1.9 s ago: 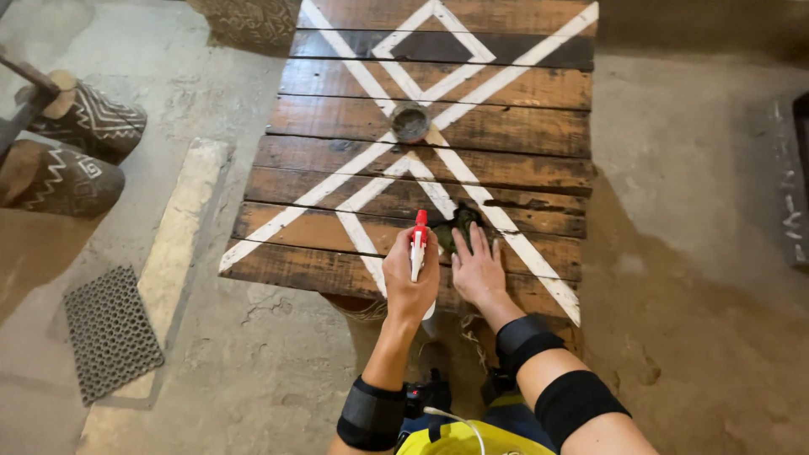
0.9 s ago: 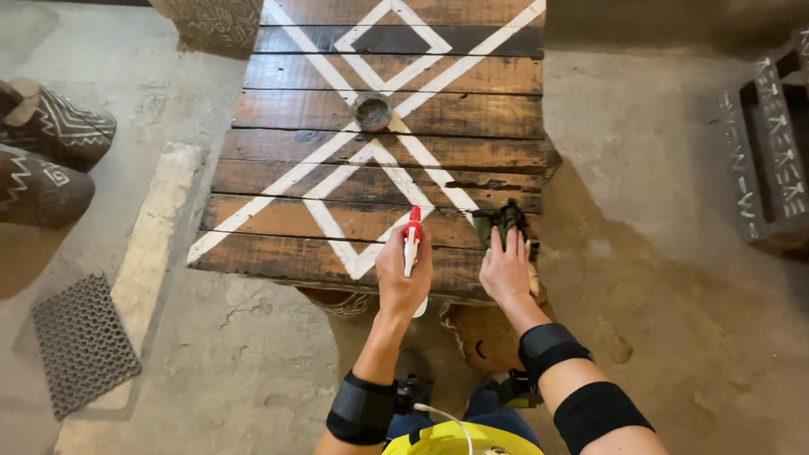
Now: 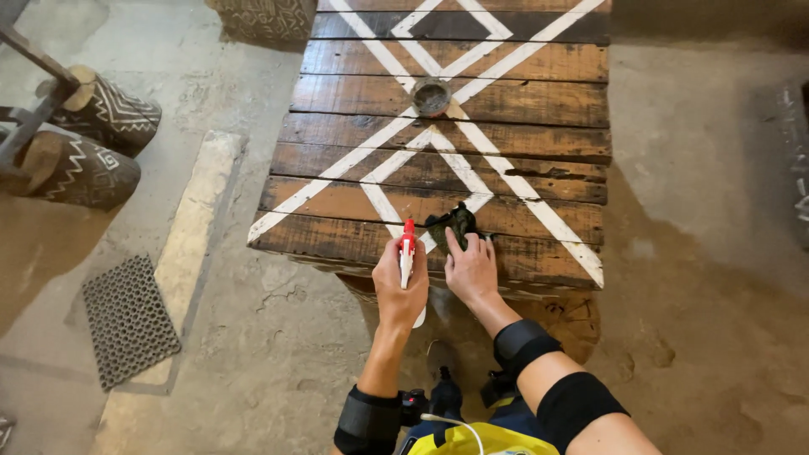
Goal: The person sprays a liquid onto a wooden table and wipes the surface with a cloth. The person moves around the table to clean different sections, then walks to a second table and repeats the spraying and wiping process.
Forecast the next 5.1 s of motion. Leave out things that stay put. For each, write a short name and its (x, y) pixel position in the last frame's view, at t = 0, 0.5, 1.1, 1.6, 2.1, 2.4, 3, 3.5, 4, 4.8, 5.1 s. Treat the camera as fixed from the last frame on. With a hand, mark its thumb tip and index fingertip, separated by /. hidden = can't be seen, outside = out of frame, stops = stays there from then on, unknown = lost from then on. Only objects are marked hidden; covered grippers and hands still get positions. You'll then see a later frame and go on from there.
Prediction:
white spray bottle with red nozzle: (407, 259) (487, 266) (457, 275) (382, 271) (394, 245) (398, 240) (402, 240) (467, 246) (535, 281) (478, 274) (403, 286)
dark green cloth: (454, 227) (543, 230) (525, 244) (421, 242) (495, 216) (492, 214) (486, 229) (510, 228) (551, 246) (521, 250) (447, 264)
left hand: (419, 244)/(413, 241) (502, 251)/(494, 246) (471, 258)/(466, 258) (395, 254)/(390, 250) (408, 228)/(405, 231) (413, 225)/(412, 221) (417, 227)/(413, 222) (484, 237)/(482, 226) (553, 272)/(545, 266) (508, 280)/(501, 253) (428, 292)/(421, 268)
right hand: (450, 258)/(450, 229) (537, 258)/(544, 230) (510, 283)/(516, 252) (422, 275)/(411, 252) (492, 240)/(500, 207) (487, 231)/(493, 218) (482, 246)/(505, 227) (511, 237)/(523, 225) (547, 260)/(547, 238) (515, 264)/(508, 242) (453, 252)/(447, 235)

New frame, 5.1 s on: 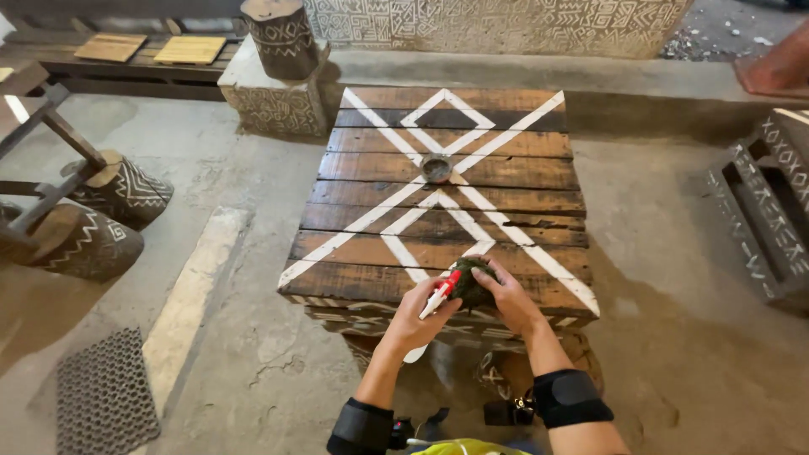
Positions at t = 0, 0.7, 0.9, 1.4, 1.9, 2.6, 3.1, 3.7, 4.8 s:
white spray bottle with red nozzle: (436, 300) (413, 284) (417, 278) (426, 258) (396, 255) (260, 308) (210, 401) (81, 437) outside
dark green cloth: (471, 282) (462, 286) (457, 271) (453, 249) (439, 247) (342, 305) (304, 388) (213, 413) outside
left hand: (459, 303)/(452, 283) (432, 282)/(424, 274) (438, 279)/(430, 264) (448, 261)/(435, 243) (413, 253)/(405, 246) (273, 304)/(270, 299) (227, 395)/(226, 382) (95, 433)/(98, 420) outside
right hand: (476, 273)/(468, 262) (454, 272)/(453, 271) (458, 262)/(453, 254) (453, 244)/(446, 236) (435, 243)/(439, 233) (355, 318)/(350, 305) (311, 386)/(310, 364) (217, 411)/(220, 390) outside

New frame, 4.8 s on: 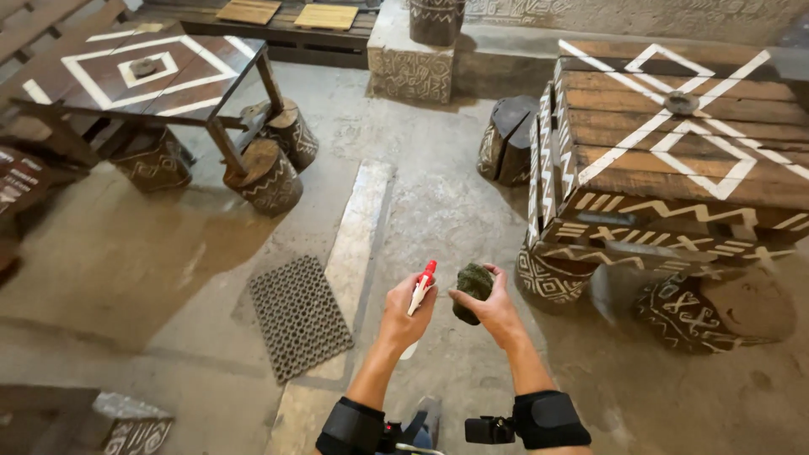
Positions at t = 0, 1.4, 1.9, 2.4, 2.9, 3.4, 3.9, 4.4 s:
white spray bottle with red nozzle: (421, 292) (214, 380) outside outside outside outside outside outside
dark green cloth: (471, 291) (272, 378) (233, 454) outside outside outside outside outside
left hand: (435, 287)/(429, 281) (228, 377)/(228, 364) outside/(188, 446) outside outside outside outside outside
right hand: (455, 292)/(480, 268) (289, 376)/(294, 347) outside/(255, 416) outside/(197, 433) outside outside outside outside

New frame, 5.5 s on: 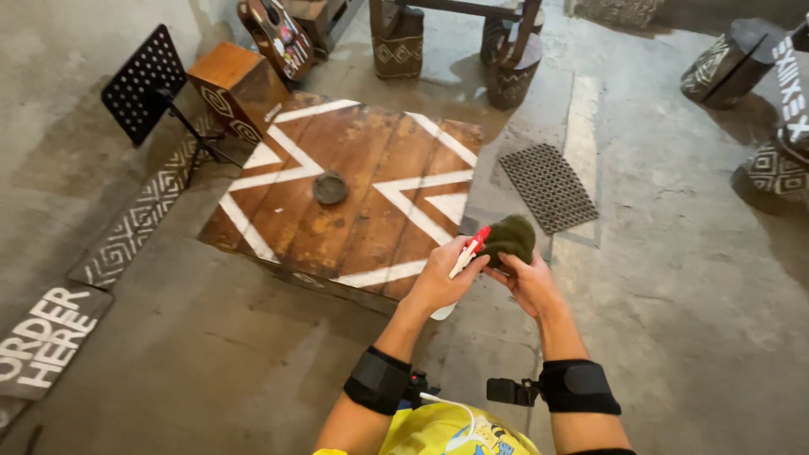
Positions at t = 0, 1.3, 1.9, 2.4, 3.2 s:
white spray bottle with red nozzle: (465, 258) (362, 198) (380, 170) (369, 162) (382, 170)
dark green cloth: (508, 241) (410, 197) (428, 184) (420, 190) (428, 201)
left hand: (485, 258)/(479, 247) (376, 196)/(374, 191) (394, 168)/(389, 164) (381, 161)/(377, 158) (394, 171)/(390, 166)
right hand: (504, 253)/(504, 231) (407, 192)/(411, 188) (425, 178)/(430, 177) (417, 184)/(423, 184) (423, 194)/(431, 195)

